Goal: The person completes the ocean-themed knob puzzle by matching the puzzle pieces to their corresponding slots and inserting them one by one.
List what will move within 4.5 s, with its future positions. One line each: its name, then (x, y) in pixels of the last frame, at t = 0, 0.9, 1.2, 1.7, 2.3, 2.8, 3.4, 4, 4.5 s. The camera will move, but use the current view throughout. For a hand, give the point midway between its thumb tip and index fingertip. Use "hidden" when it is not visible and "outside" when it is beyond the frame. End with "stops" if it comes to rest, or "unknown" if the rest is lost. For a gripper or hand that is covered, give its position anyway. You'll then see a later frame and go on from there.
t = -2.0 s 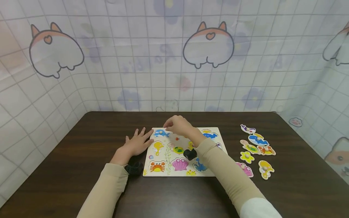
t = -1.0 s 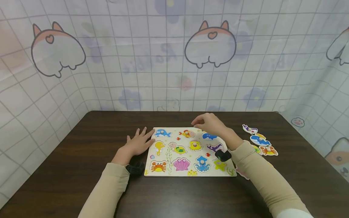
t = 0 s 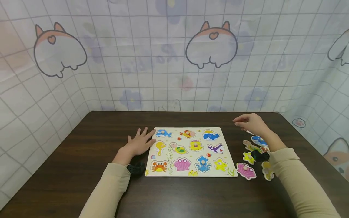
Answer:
purple whale puzzle piece: (251, 130) (251, 130) (250, 130) (250, 130) (244, 124) (232, 126) (225, 135) (218, 145) (216, 148)
right hand: (231, 122) (248, 127) (247, 128) (247, 130) (242, 124) (231, 125) (224, 135) (219, 144) (216, 147)

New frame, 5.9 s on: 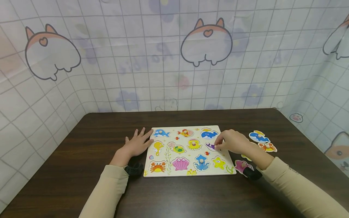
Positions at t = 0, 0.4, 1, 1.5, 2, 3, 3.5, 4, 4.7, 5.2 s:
yellow starfish puzzle piece: (246, 157) (246, 157) (246, 157) (246, 157) (246, 157) (246, 152) (238, 151) (228, 153) (220, 158) (219, 161)
right hand: (213, 146) (213, 145) (224, 143) (236, 148) (244, 152) (243, 151) (236, 151) (226, 153) (218, 157) (217, 160)

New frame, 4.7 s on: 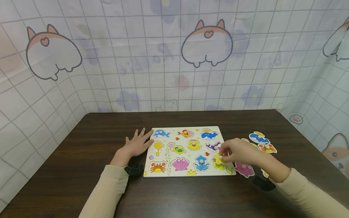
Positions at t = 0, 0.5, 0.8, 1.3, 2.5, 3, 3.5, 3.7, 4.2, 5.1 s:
right hand: (218, 157) (217, 160) (216, 161) (216, 162) (216, 163) (220, 153) (233, 141) (238, 139) (247, 143) (246, 143)

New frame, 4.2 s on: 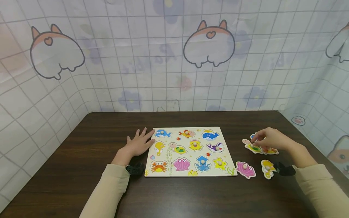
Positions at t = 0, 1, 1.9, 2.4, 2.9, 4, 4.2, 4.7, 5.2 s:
green turtle puzzle piece: (252, 147) (251, 144) (232, 139) (215, 139) (200, 139) (180, 148) stops
right hand: (249, 144) (248, 143) (229, 138) (213, 139) (199, 138) (180, 145) (179, 146) stops

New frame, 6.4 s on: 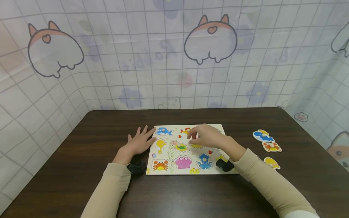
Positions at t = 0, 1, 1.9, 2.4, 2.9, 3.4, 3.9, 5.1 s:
blue whale puzzle piece: (263, 136) (263, 136) (263, 136) (262, 137) (262, 134) (254, 128) (238, 125) (212, 130)
right hand: (188, 141) (231, 129) (256, 131) (259, 135) (259, 132) (250, 127) (234, 124) (209, 128)

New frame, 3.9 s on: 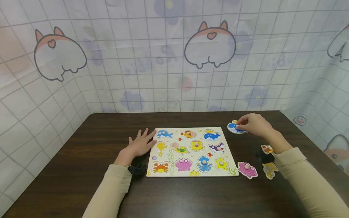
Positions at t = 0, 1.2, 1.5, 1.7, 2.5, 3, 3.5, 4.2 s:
blue whale puzzle piece: (237, 127) (212, 133) stops
right hand: (234, 126) (209, 131) (209, 132) (209, 132) (208, 133) (208, 133) (210, 131) (219, 138)

